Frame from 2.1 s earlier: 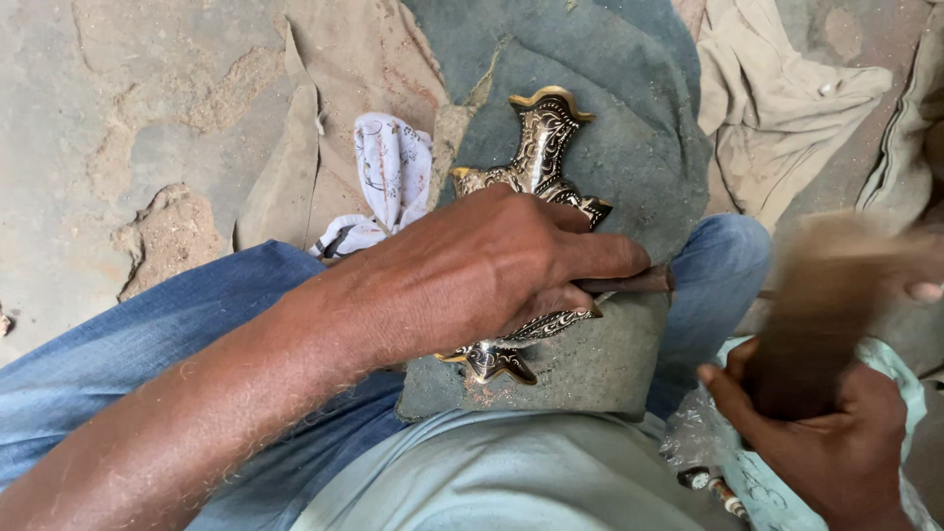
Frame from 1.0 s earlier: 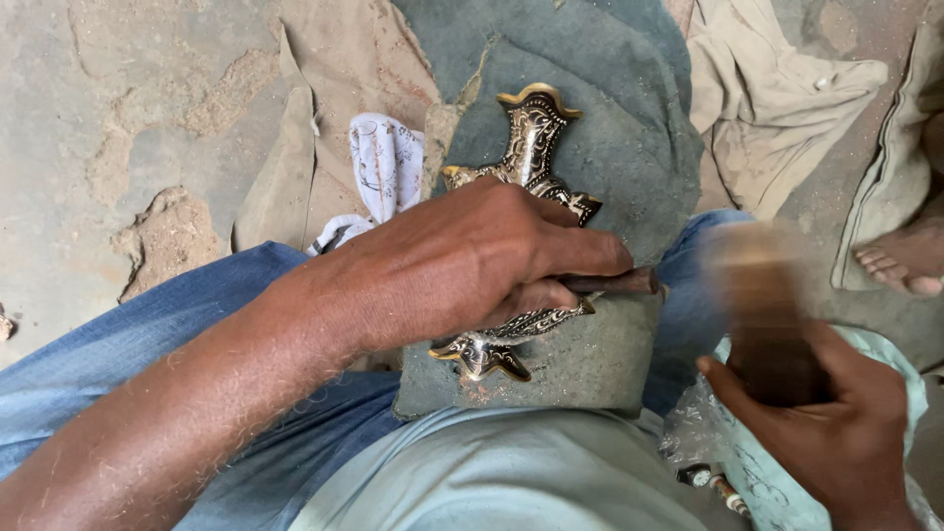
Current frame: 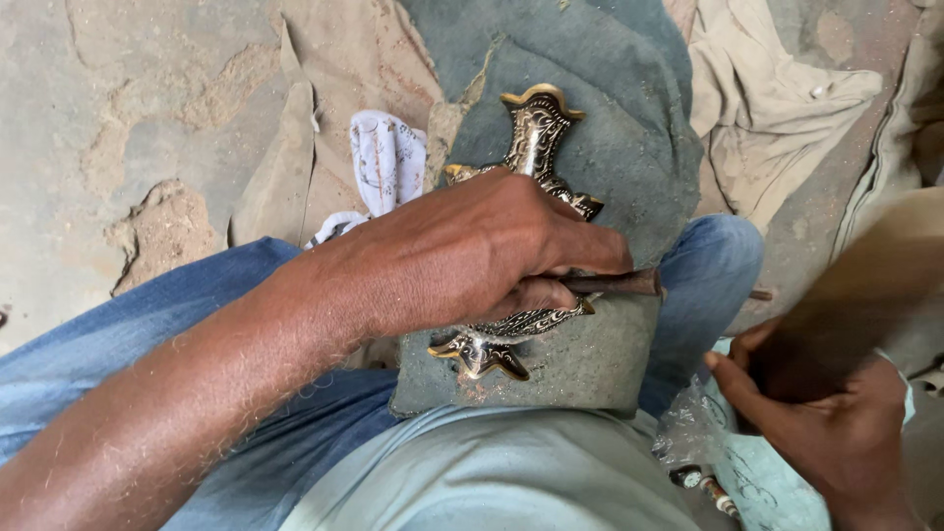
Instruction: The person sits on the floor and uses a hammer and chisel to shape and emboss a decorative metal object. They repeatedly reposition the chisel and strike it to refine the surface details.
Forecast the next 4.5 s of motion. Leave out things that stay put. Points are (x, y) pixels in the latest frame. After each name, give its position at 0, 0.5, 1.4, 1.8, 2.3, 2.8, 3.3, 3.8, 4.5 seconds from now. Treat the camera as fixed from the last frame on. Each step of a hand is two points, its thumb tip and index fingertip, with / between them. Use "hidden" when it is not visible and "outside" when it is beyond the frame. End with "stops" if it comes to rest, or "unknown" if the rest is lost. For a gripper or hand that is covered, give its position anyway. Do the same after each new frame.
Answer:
dark metal chisel: (575, 285) (576, 282) (576, 276) (576, 273) (579, 268) (576, 267) (593, 258) (452, 182) (630, 130)
wooden mallet stick: (853, 307) (741, 317) (730, 320) (733, 319) (869, 307) (813, 302) (862, 304) (842, 349) (916, 248)
left hand: (577, 320)/(621, 269) (576, 318)/(622, 267) (578, 311)/(622, 263) (574, 305)/(620, 255) (579, 301)/(629, 248) (579, 303)/(633, 248) (596, 290)/(637, 243) (477, 211)/(462, 159) (644, 167)/(624, 126)
right hand: (713, 373)/(739, 341) (715, 367)/(743, 341) (712, 359)/(739, 346) (722, 359)/(751, 331) (728, 352)/(762, 329) (730, 351)/(765, 339) (742, 363)/(769, 344) (660, 345)/(702, 329) (787, 273)/(850, 215)

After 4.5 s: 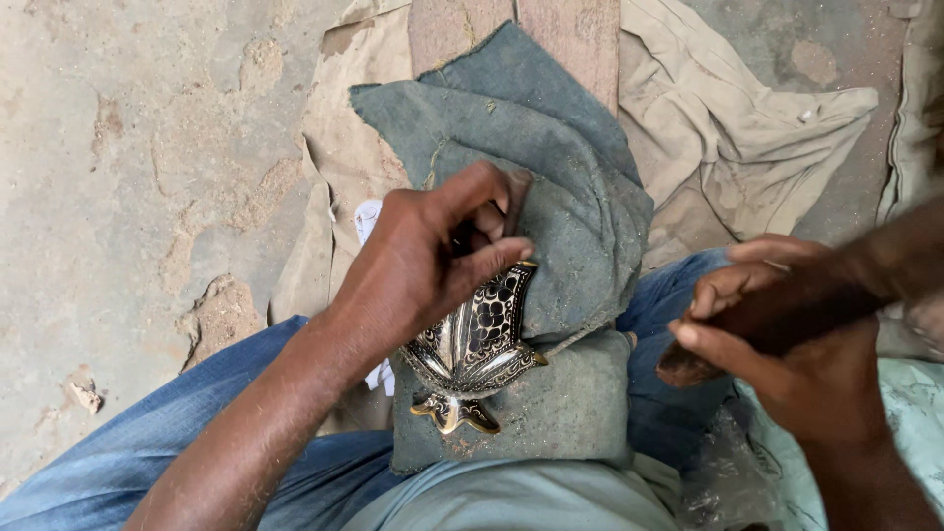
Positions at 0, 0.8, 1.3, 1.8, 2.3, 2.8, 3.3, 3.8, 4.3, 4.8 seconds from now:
dark metal chisel: (507, 224) (517, 221) (516, 220) (516, 221) (514, 225) (513, 226) (513, 227) (498, 228) stops
wooden mallet stick: (811, 295) (789, 97) (677, 145) (851, 140) (665, 158) (658, 170) (682, 136) (674, 166) (681, 128) (785, 96)
left hand: (526, 252)/(502, 222) (531, 252)/(524, 197) (528, 251)/(518, 197) (530, 249)/(523, 192) (524, 254)/(519, 201) (522, 252)/(520, 199) (519, 255)/(518, 202) (515, 252)/(503, 215) (503, 255)/(487, 208) (508, 257)/(488, 220)
right hand: (703, 326)/(747, 267) (782, 223)/(760, 177) (757, 215)/(746, 167) (753, 205)/(780, 132) (755, 242)/(744, 197) (746, 239)/(729, 192) (745, 238)/(733, 195) (752, 252)/(750, 208) (764, 223)/(754, 168) (739, 177)/(707, 142)

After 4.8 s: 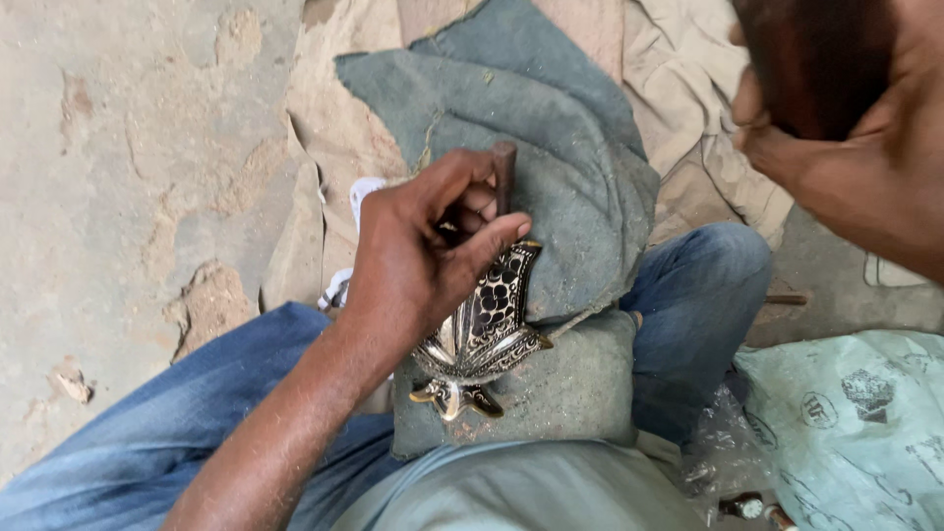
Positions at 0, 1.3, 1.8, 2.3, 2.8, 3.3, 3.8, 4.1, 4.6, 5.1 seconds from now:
dark metal chisel: (503, 199) (570, 259) (576, 279) (575, 308) (323, 59) (501, 308) (529, 314) (542, 319) (530, 306) (529, 305)
wooden mallet stick: (819, 52) (719, 295) (709, 363) (704, 379) (765, 312) (729, 283) (802, 283) (701, 252) (650, 271) (699, 271)
left hand: (521, 231)/(500, 192) (585, 294)/(630, 256) (569, 304)/(628, 279) (569, 279)/(617, 307) (359, 96)/(342, 68) (503, 339)/(509, 283) (535, 333)/(540, 292) (544, 339)/(564, 284) (536, 329)/(555, 275) (540, 330)/(561, 274)
right hand: (763, 142)/(732, 104) (647, 368)/(676, 336) (643, 389)/(679, 376) (657, 383)/(676, 391) (684, 348)/(704, 337) (684, 357)/(707, 310) (686, 372)/(708, 344) (719, 321)/(741, 301) (699, 320)/(703, 282) (722, 334)/(740, 311)

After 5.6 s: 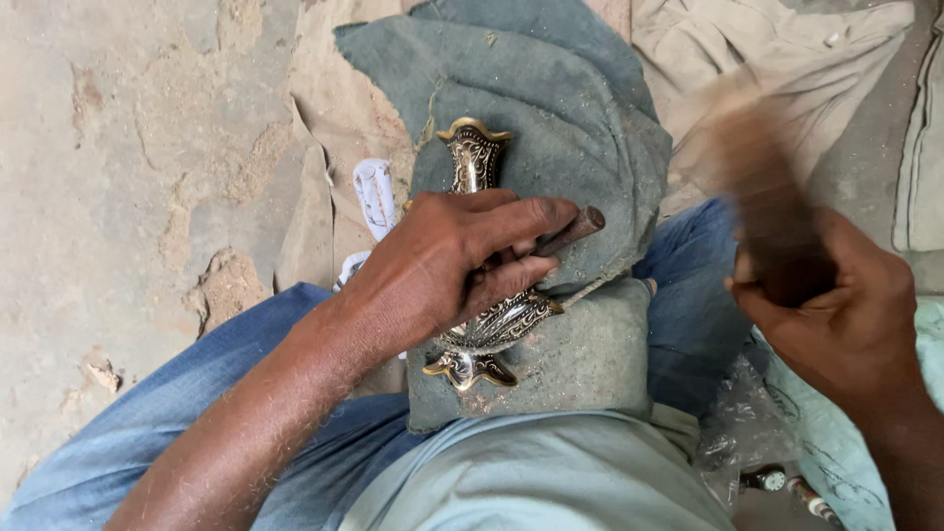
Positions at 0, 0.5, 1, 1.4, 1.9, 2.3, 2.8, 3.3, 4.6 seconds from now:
dark metal chisel: (549, 245) (545, 249) (549, 252) (558, 229) (575, 242) (571, 241) (571, 240) (571, 242) (561, 247)
wooden mallet stick: (764, 199) (839, 172) (692, 247) (789, 190) (712, 206) (695, 218) (737, 188) (849, 201) (772, 209)
left hand: (553, 270)/(578, 212) (551, 272)/(574, 220) (553, 273)/(573, 222) (568, 262)/(554, 223) (582, 267)/(600, 211) (580, 264)/(595, 210) (581, 263)/(601, 211) (579, 262)/(602, 211) (568, 281)/(582, 225)
right hand: (746, 279)/(758, 240) (735, 277)/(751, 247) (736, 284)/(745, 256) (725, 298)/(743, 266) (765, 268)/(778, 234) (752, 265)/(757, 232) (747, 255)/(760, 218) (757, 263)/(772, 236) (723, 285)/(753, 268)

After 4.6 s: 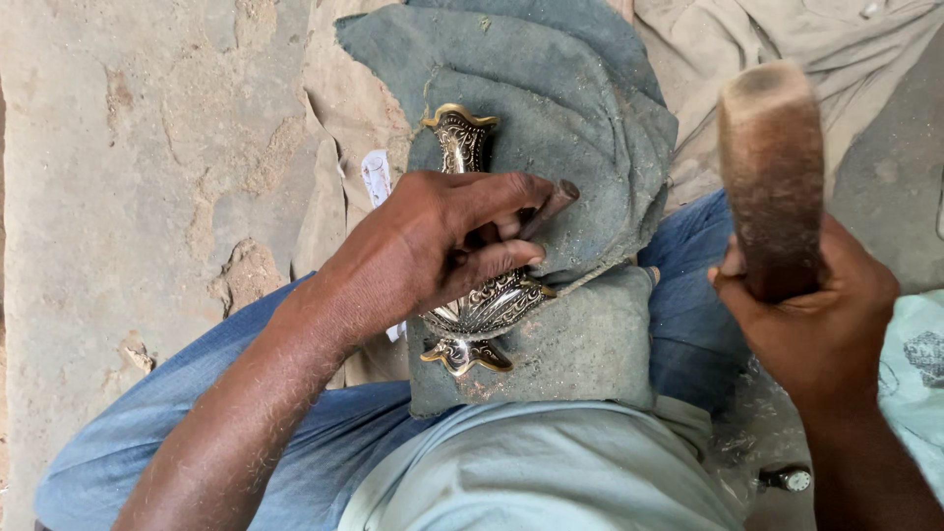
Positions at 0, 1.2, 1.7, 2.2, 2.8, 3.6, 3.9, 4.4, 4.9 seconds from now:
dark metal chisel: (531, 226) (189, 137) (365, 222) (536, 166) (536, 166) (539, 168) (458, 117) (433, 227) (427, 215)
wooden mallet stick: (773, 184) (818, 275) (781, 237) (828, 225) (837, 219) (825, 229) (765, 224) (836, 214) (869, 173)
left hand: (539, 261)/(553, 202) (312, 164)/(281, 123) (395, 237)/(377, 225) (554, 191)/(577, 141) (545, 194)/(595, 140) (549, 197)/(565, 156) (481, 162)/(476, 87) (461, 243)/(431, 214) (458, 234)/(420, 189)
right hand: (721, 269)/(752, 249) (735, 283)/(779, 266) (717, 252)/(743, 244) (722, 290)/(760, 233) (693, 289)/(726, 267) (747, 220)/(781, 207) (690, 275)/(705, 257) (747, 257)/(782, 199) (723, 268)/(753, 237)

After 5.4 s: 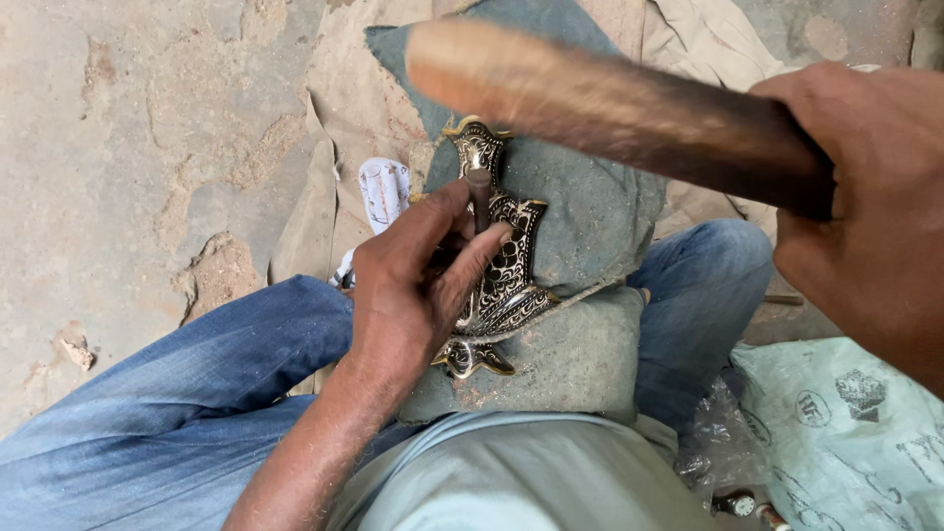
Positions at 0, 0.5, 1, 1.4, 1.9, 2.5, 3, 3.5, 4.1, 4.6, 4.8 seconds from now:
dark metal chisel: (481, 212) (481, 214) (483, 212) (485, 209) (485, 214) (486, 208) (488, 209) (516, 217) (500, 199) (480, 194) (473, 208)
wooden mallet stick: (627, 118) (599, 135) (562, 150) (577, 109) (554, 159) (710, 113) (740, 111) (824, 154) (828, 168) (865, 143) (569, 104)
left hand: (502, 242)/(475, 182) (502, 241)/(476, 193) (499, 243)/(484, 179) (500, 242)/(487, 194) (499, 244)/(490, 184) (496, 242)/(495, 179) (497, 240)/(495, 177) (522, 243)/(540, 183) (513, 237)/(507, 166) (494, 229)/(475, 180) (490, 228)/(463, 210)
right hand: (780, 192)/(749, 125) (740, 200)/(707, 141) (703, 192)/(680, 150) (684, 195)/(657, 138) (658, 199)/(647, 171) (670, 199)/(663, 166) (627, 179)/(634, 131) (725, 255)/(754, 227) (773, 272)/(787, 254) (762, 215)/(774, 173) (737, 190)/(714, 128)

